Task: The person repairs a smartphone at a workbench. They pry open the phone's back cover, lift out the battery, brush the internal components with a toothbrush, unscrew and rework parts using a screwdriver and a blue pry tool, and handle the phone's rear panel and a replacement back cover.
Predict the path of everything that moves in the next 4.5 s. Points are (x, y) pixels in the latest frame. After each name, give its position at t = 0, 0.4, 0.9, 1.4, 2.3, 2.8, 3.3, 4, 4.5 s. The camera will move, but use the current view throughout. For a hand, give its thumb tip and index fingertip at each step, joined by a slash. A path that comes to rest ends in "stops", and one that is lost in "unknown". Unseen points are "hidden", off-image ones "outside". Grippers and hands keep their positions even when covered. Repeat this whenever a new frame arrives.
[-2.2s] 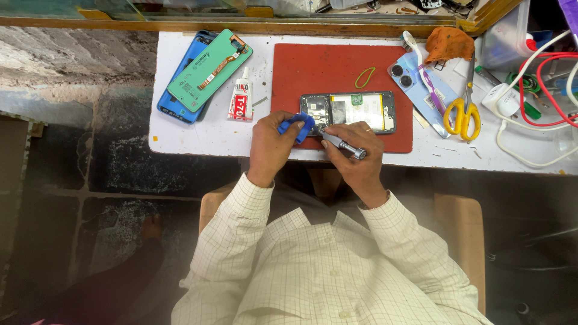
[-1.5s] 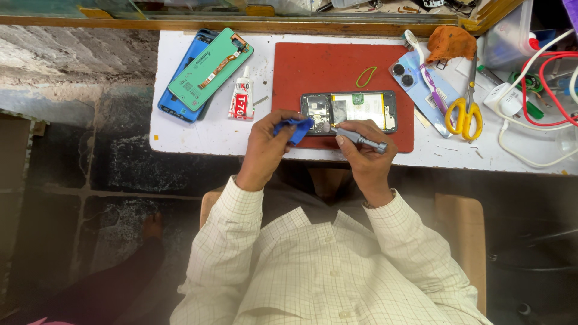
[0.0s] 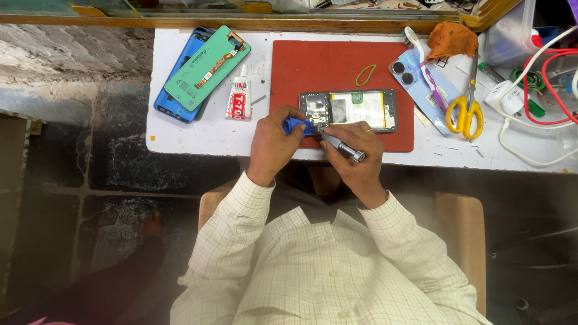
blue pry tool: (299, 127) (299, 131) (313, 127) (314, 126) (316, 143) (261, 92) (275, 84) (278, 81) (278, 81)
silver precision screwdriver: (341, 146) (349, 146) (358, 148) (354, 148) (329, 169) (272, 117) (283, 87) (282, 104) (282, 104)
black smartphone with landscape wallpaper: hidden hidden hidden hidden hidden hidden hidden outside (510, 46)
red charging cable: (541, 88) (541, 88) (541, 88) (541, 88) (541, 88) (541, 88) (541, 88) (575, 167) (518, 174)
left hand: (303, 125)/(300, 118) (305, 129)/(304, 122) (319, 123)/(319, 116) (321, 121)/(319, 114) (332, 138)/(333, 141) (277, 88)/(263, 103) (296, 86)/(269, 80) (465, 127)/(454, 90) (489, 30)/(515, 33)
right hand: (326, 144)/(327, 128) (335, 143)/(337, 128) (341, 145)/(345, 131) (339, 144)/(343, 130) (321, 162)/(332, 152) unknown

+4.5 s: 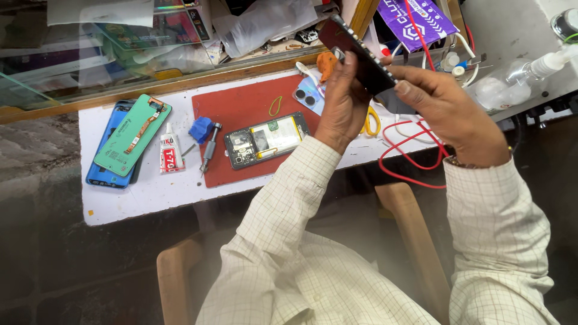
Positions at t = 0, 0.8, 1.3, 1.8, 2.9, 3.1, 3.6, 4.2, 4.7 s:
black smartphone with landscape wallpaper: (363, 61) (334, 55) (182, 46) (175, 108) (58, 223) outside outside outside hidden
red charging cable: (411, 153) (394, 151) (413, 139) (429, 122) (440, 138) stops
left hand: (346, 53)/(367, 52) (302, 50)/(316, 39) (149, 51)/(156, 27) (154, 111)/(161, 105) outside/(23, 226) outside/(37, 267) (141, 249)/(164, 249) (150, 249)/(173, 249) (157, 247)/(177, 246)
right hand: (396, 87)/(383, 71) (384, 109)/(398, 110) (443, 67)/(447, 64) (331, 30)/(328, 4) (106, 231)/(100, 223) (40, 317)/(34, 302) outside outside outside

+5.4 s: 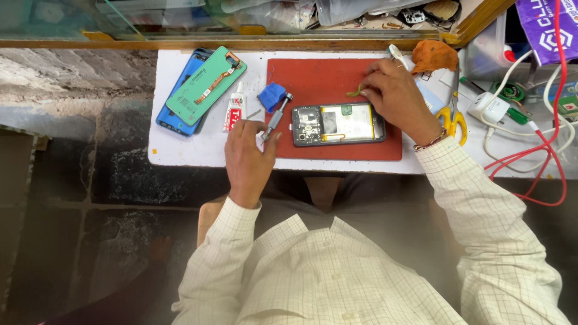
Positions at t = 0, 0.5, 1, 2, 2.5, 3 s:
blue pry tool: (272, 96) (276, 92) (281, 83) (274, 87) stops
silver precision screwdriver: (275, 117) (280, 104) (276, 76) (271, 75) stops
light blue phone back cover: (432, 95) (432, 95) (432, 95) (417, 96) (414, 89) (460, 65)
purple and white toothbrush: (399, 57) (399, 57) (399, 57) (426, 78) (423, 75) (431, 54)
left hand: (278, 136)/(264, 130) (279, 115)/(269, 109) (274, 84)/(269, 75) (312, 154)/(310, 104) (319, 160)/(312, 112) (310, 143)/(302, 95)
right hand: (363, 94)/(362, 88) (380, 89)/(378, 78) (430, 63)/(428, 56) (434, 102)/(435, 90) (407, 103)/(424, 100) (487, 55)/(486, 56)

